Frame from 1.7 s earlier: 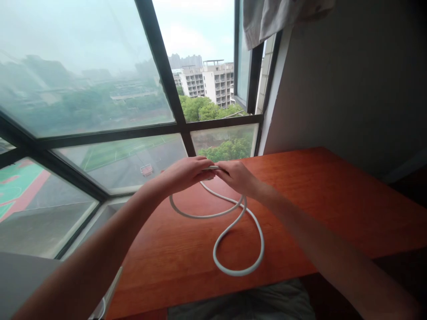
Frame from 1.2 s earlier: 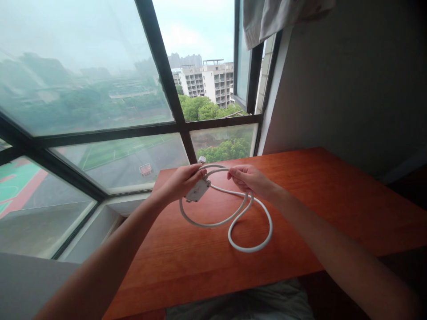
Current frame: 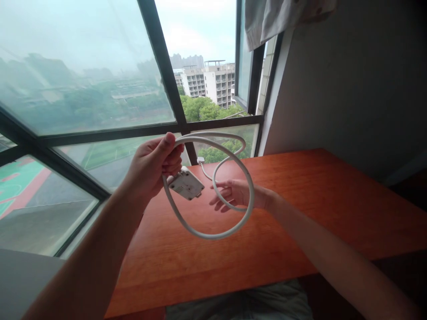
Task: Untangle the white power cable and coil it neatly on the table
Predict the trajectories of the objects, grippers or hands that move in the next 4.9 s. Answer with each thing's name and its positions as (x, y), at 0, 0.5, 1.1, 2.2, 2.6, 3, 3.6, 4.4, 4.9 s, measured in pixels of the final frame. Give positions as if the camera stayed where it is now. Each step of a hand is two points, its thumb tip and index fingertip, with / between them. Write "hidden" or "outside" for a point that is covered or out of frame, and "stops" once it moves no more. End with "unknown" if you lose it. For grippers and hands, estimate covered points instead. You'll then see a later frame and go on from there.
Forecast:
white power cable with socket block: (208, 182) (217, 187) (184, 141) (208, 193) (210, 192) (228, 202) (228, 206) (232, 207) (235, 202)
left hand: (174, 133)/(177, 155) (135, 112)/(158, 140) (120, 145)/(135, 152) (153, 178)/(157, 185) (157, 176)/(162, 183) (180, 190)/(188, 197) (191, 208)/(201, 217) (207, 231)/(218, 235) (202, 215)/(197, 206)
right hand: (227, 186)/(213, 191) (220, 150)/(221, 149) (235, 163)/(239, 166) (259, 268)/(253, 275) (254, 195)/(252, 196) (255, 233)/(252, 238) (254, 230)/(249, 234) (264, 209)/(261, 207) (267, 186)/(262, 179)

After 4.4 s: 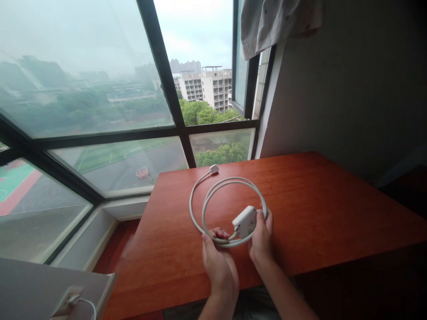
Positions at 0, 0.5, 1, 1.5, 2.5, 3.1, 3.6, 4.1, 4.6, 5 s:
white power cable with socket block: (230, 209) (233, 204) (235, 203) (238, 200) (236, 198) (229, 182) (226, 182) (224, 191) (230, 202) (230, 202)
left hand: (205, 232)/(217, 236) (200, 216)/(196, 208) (239, 189)/(236, 186) (232, 178)/(224, 189) (228, 192)/(232, 182) (213, 166)/(219, 173) (210, 177)/(214, 181) (207, 186)/(207, 194) (214, 188)/(212, 196) (210, 194)/(201, 196)
right hand: (262, 210)/(259, 208) (263, 187)/(258, 180) (227, 181)/(229, 173) (240, 174)/(233, 173) (231, 177)/(233, 183) (247, 163)/(239, 162) (247, 173)/(246, 179) (241, 180)/(241, 186) (249, 199)/(253, 201) (247, 194)/(249, 191)

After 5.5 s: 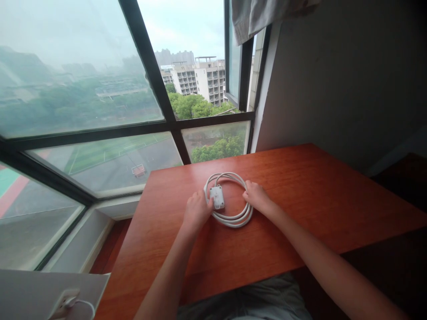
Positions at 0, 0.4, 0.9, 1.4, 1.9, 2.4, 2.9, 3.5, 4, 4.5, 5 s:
white power cable with socket block: (228, 199) (259, 188) (267, 190) (270, 191) stops
left hand: (211, 198)/(206, 198) (241, 182)/(235, 174) (249, 178)/(247, 168) (249, 174)/(246, 170) (248, 175)/(246, 171) (248, 178)/(244, 170) (250, 176)/(248, 170) (244, 177)/(242, 169) (222, 181)/(230, 172) (214, 189)/(215, 175) (220, 191)/(221, 188)
right hand: (248, 192)/(246, 189) (278, 189)/(279, 187) (267, 181)/(257, 174) (270, 175)/(265, 166) (266, 175)/(264, 167) (275, 172)/(268, 169) (275, 173)/(269, 169) (276, 174)/(271, 168) (253, 184)/(240, 179) unknown

